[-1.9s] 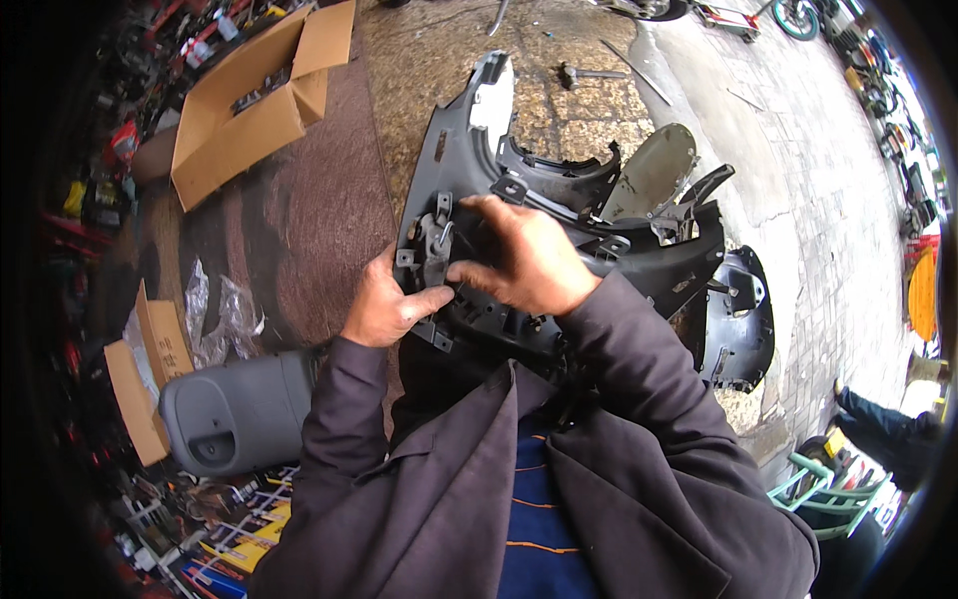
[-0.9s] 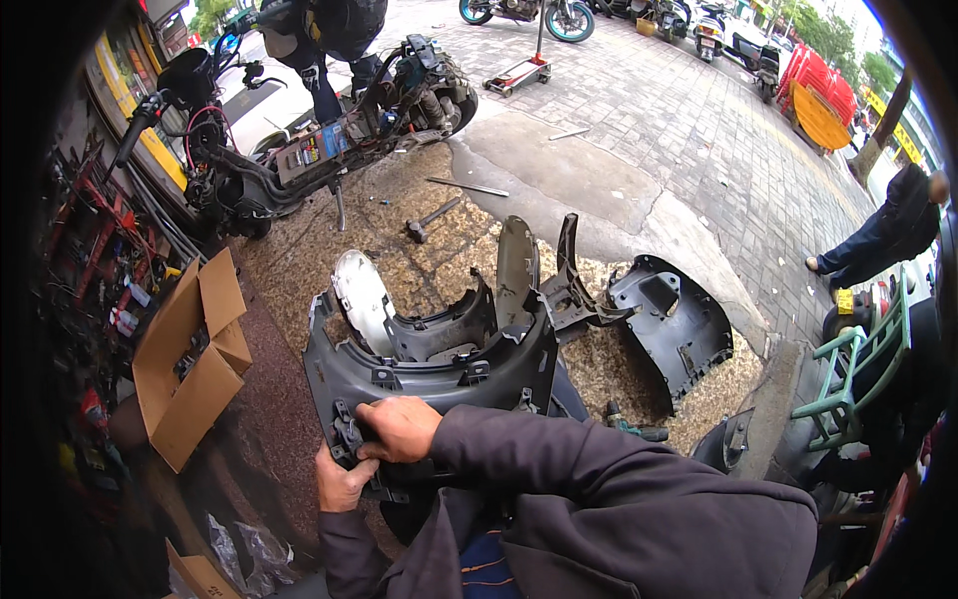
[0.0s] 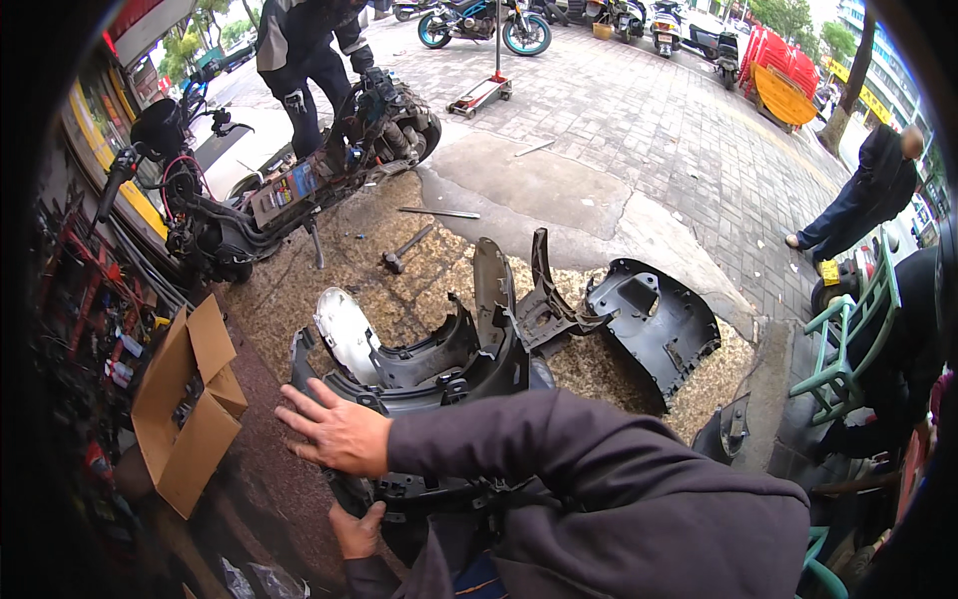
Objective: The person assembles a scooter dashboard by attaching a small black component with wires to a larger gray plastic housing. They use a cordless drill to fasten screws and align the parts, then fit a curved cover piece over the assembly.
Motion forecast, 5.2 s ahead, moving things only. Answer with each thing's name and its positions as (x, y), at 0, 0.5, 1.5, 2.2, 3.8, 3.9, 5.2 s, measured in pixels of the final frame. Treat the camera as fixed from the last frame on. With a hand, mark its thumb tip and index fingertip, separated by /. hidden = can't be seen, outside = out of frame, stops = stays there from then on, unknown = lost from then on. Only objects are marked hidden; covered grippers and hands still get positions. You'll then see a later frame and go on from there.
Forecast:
gray plastic housing with wires: (427, 482) (416, 473) (322, 503) (279, 491) (387, 468) (387, 467) (400, 441)
left hand: (383, 506)/(355, 478) (392, 507)/(368, 486) (326, 469)/(310, 460) (333, 488)/(297, 481) (345, 444)/(336, 429) (348, 441)/(340, 425) (311, 414)/(314, 403)
right hand: (329, 460)/(290, 439) (358, 456)/(323, 441) (357, 406)/(327, 373) (365, 408)/(313, 385) (354, 424)/(331, 408) (354, 424)/(330, 408) (591, 430)/(597, 433)

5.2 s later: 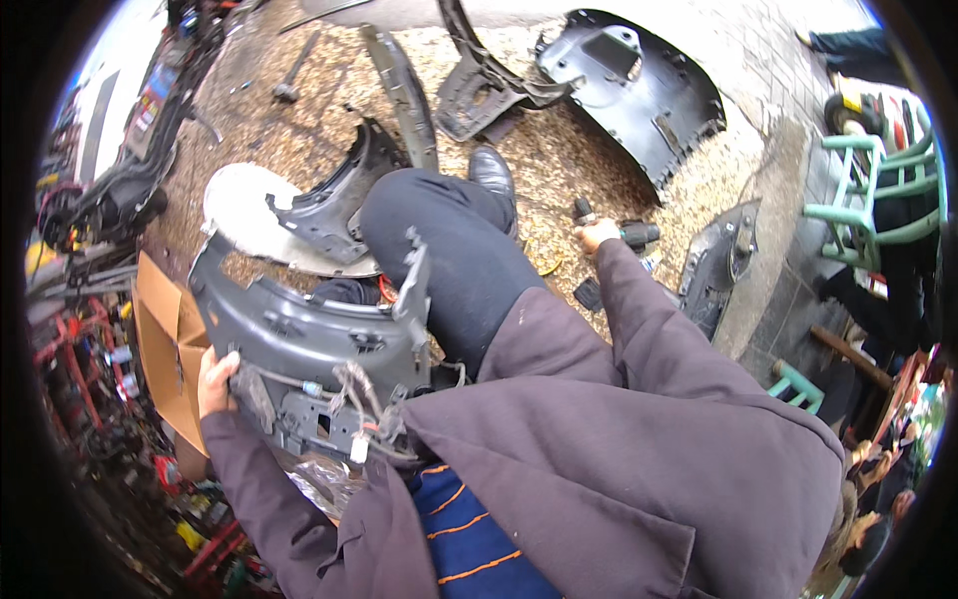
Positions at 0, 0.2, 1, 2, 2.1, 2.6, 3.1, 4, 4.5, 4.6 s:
gray plastic housing with wires: (317, 352) (300, 345) (318, 348) (333, 341) (334, 338) (325, 378) stops
green cordless drill: (617, 229) (617, 229) (617, 229) (566, 220) (563, 200) outside (168, 410) (196, 409) (185, 426) (204, 412)
left hand: (231, 358)/(234, 334) (227, 352)/(235, 328) (239, 347)/(244, 335) (237, 333)/(242, 318) (238, 334)/(242, 316) (240, 348)/(241, 330) (217, 387)/(201, 370) (203, 416)/(187, 410) (197, 414)/(181, 406) (199, 416)/(181, 405)
right hand: (568, 230)/(577, 231) (569, 262)/(582, 258) (619, 246)/(619, 243) (582, 258)/(596, 228) (579, 237)/(594, 212) (540, 97)/(531, 37) (253, 418)/(195, 354) (291, 394)/(242, 362) (292, 386)/(248, 360) (311, 376)/(250, 343)

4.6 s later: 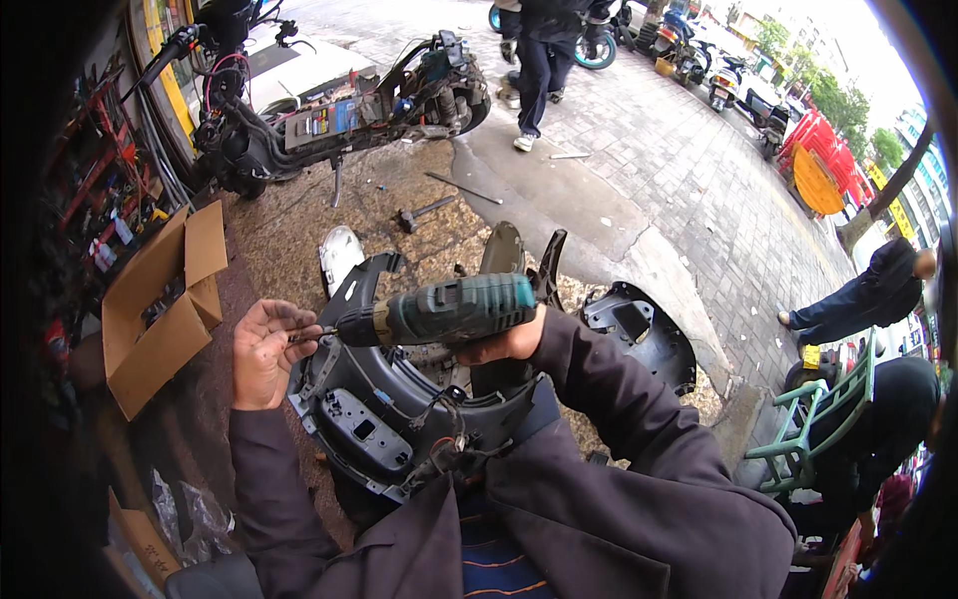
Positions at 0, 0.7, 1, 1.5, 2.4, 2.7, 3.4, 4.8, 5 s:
green cordless drill: (457, 310) (462, 293) (474, 283) (493, 251) (444, 252) (419, 229) (385, 214) (604, 286) (611, 324)
left hand: (284, 333)/(288, 310) (257, 297)/(257, 274) (240, 291)/(267, 271) (336, 362)/(336, 338) (338, 367)/(336, 340) (339, 365)/(338, 337) (339, 369)/(338, 345) (306, 392)/(302, 378) (299, 400)/(298, 377)
right hand: (465, 366)/(437, 324) (465, 343)/(447, 319) (482, 332)/(454, 313) (510, 293)/(492, 279) (465, 287)/(457, 272) (453, 264)/(433, 245) (417, 244)/(410, 238) (594, 313)/(594, 290) (619, 340)/(617, 344)

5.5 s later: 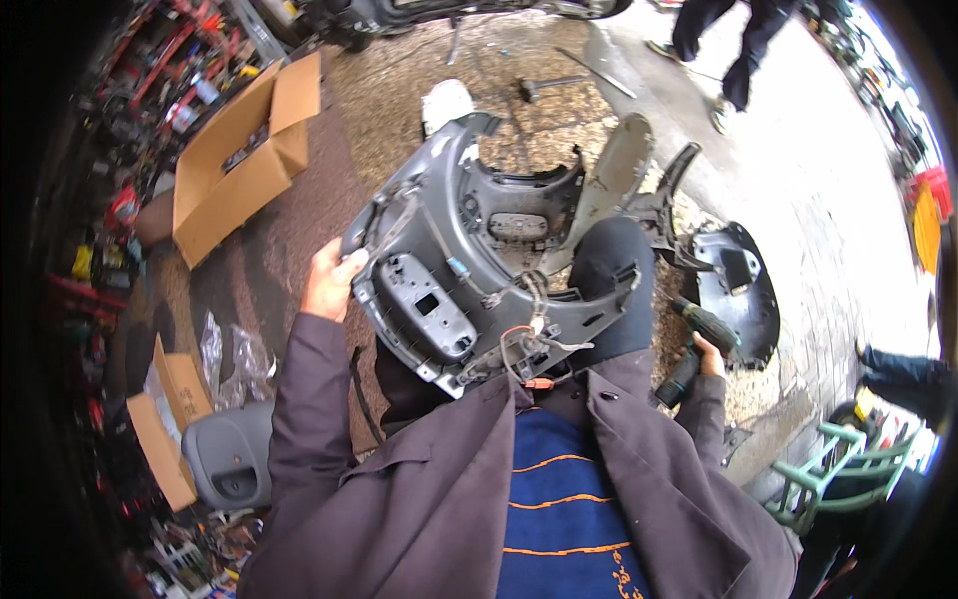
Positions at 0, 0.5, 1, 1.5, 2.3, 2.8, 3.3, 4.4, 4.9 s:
gray plastic housing with wires: (457, 285) (451, 274) (442, 251) (413, 184) (426, 166) (415, 120) (412, 119) (375, 142) (372, 143)
green cordless drill: (707, 332) (685, 345) (666, 357) (652, 355) (628, 384) (622, 368) (611, 343) hidden hidden
curved U-shaped cover piece: (521, 217) (521, 217) (521, 217) (521, 217) (521, 217) (521, 217) (521, 217) (499, 183) (488, 158)
left hand: (363, 254)/(366, 242) (368, 253)/(359, 242) (344, 229)/(336, 208) (323, 170)/(312, 154) (348, 136)/(334, 120) (331, 113)/(313, 108) (329, 121)/(315, 117) (297, 133)/(298, 130) (302, 128)/(296, 126)
right hand: (695, 332)/(691, 340) (665, 341)/(662, 347) (643, 350)/(640, 356) (632, 346)/(628, 351) (619, 398)/(617, 403) (675, 355)/(678, 361) (629, 204)/(629, 210) (519, 208)/(528, 217) (479, 197)/(489, 206)

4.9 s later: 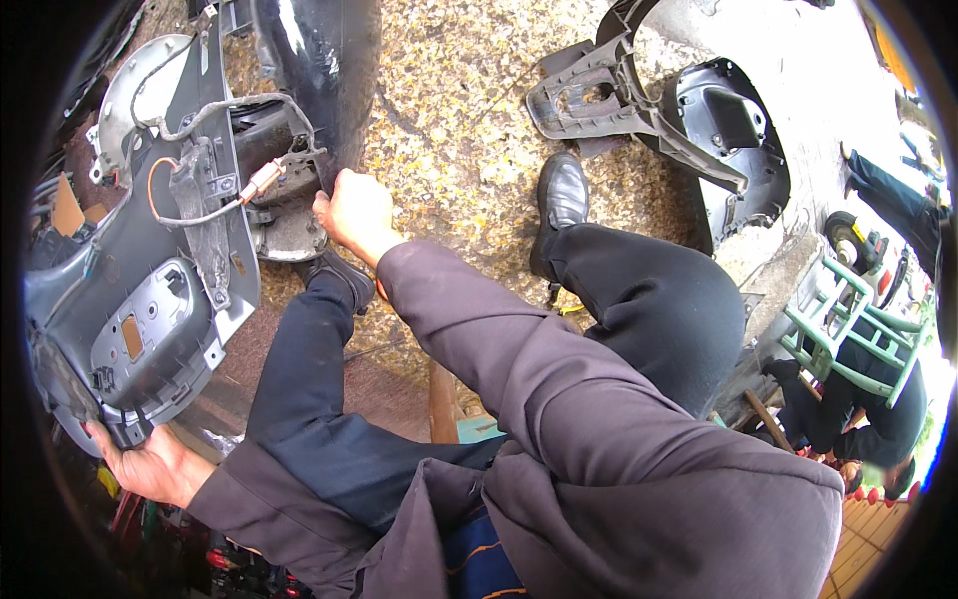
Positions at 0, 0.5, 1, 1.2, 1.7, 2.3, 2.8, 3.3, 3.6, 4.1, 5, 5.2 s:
gray plastic housing with wires: (142, 285) (148, 289) (153, 287) (151, 287) (161, 270) (161, 403) (388, 526) (366, 505) (304, 507) (330, 488) (319, 499) (312, 497)
curved U-shaped cover piece: (284, 157) (299, 208) stops
left hand: (89, 419)/(84, 397) (83, 416)/(78, 394) (81, 413)/(79, 396) (81, 412)/(79, 393) (81, 409)/(80, 383) (136, 474)/(113, 462) (270, 542)/(237, 527) (282, 507)/(242, 495) (278, 514)/(234, 515) (281, 504)/(263, 507) (279, 483)/(244, 492) (277, 479)/(252, 493)
right hand: (319, 198)/(343, 196) (404, 212)/(414, 200) (490, 183)/(498, 176) (506, 170)/(520, 167) (502, 157)/(506, 159) (709, 73)/(692, 49) outside (311, 575)/(307, 560) (293, 549)/(289, 529) (281, 535)/(277, 504) (280, 524)/(274, 509) (283, 525)/(276, 512)

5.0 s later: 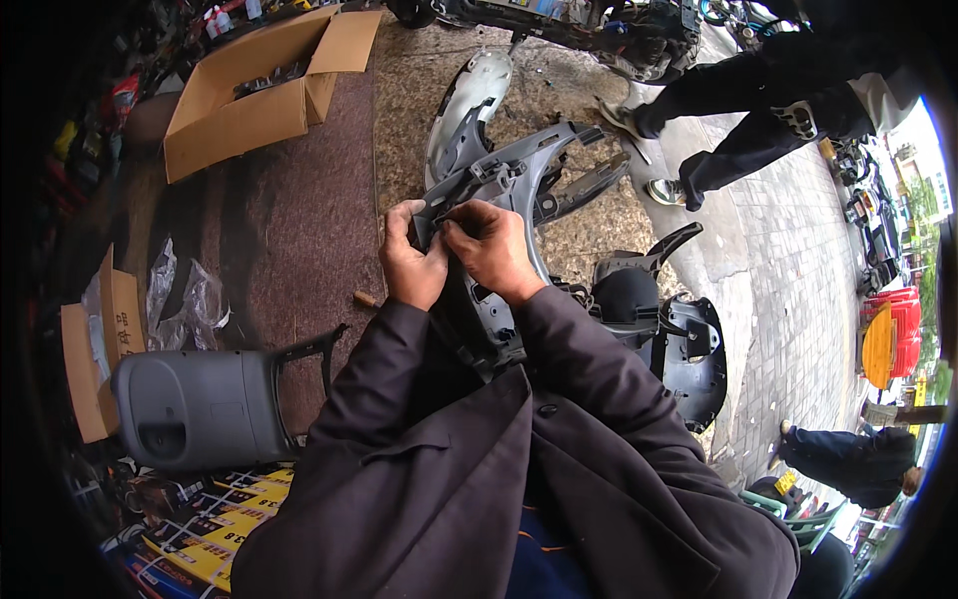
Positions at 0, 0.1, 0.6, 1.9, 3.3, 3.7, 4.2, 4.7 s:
gray plastic housing with wires: (494, 240) (492, 236) (500, 227) (509, 239) (518, 273) (513, 282) stops
left hand: (440, 230)/(421, 206) (435, 230)/(423, 212) (439, 231)/(427, 223) (442, 226)/(431, 221) (465, 211)/(446, 195) (486, 204)/(463, 185) stops
right hand: (449, 225)/(451, 221) (447, 228)/(450, 222) (441, 232)/(452, 230) (437, 226)/(453, 225) (517, 182)/(522, 183) (490, 179)/(493, 176) (478, 188)/(484, 177) (473, 186)/(482, 179)

